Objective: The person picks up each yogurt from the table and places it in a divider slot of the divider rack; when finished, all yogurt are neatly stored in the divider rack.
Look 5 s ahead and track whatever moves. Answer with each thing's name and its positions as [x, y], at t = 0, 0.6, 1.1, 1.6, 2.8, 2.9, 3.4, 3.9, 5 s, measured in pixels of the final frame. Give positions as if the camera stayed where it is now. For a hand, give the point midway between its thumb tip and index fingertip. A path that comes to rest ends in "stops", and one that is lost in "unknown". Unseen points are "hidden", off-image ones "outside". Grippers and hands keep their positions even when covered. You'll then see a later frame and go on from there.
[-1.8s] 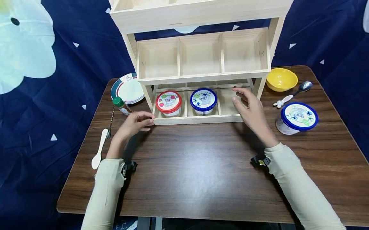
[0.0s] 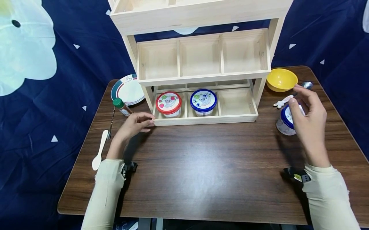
large blue-lidded yogurt tub: [295, 119] [295, 119] [295, 119] [295, 119] [297, 119] [297, 119] [299, 116] [300, 111] [283, 106]
right hand: [290, 92] [310, 96] [318, 101] [313, 108] [304, 116] [304, 116] [307, 113] [308, 109] [289, 103]

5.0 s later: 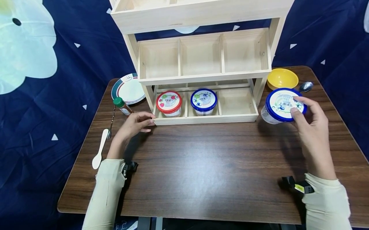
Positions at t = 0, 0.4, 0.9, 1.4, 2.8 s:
large blue-lidded yogurt tub: [284, 106] [273, 108] [257, 105] [248, 101] [237, 97]
right hand: [290, 103] [277, 104] [260, 100] [251, 95] [240, 92]

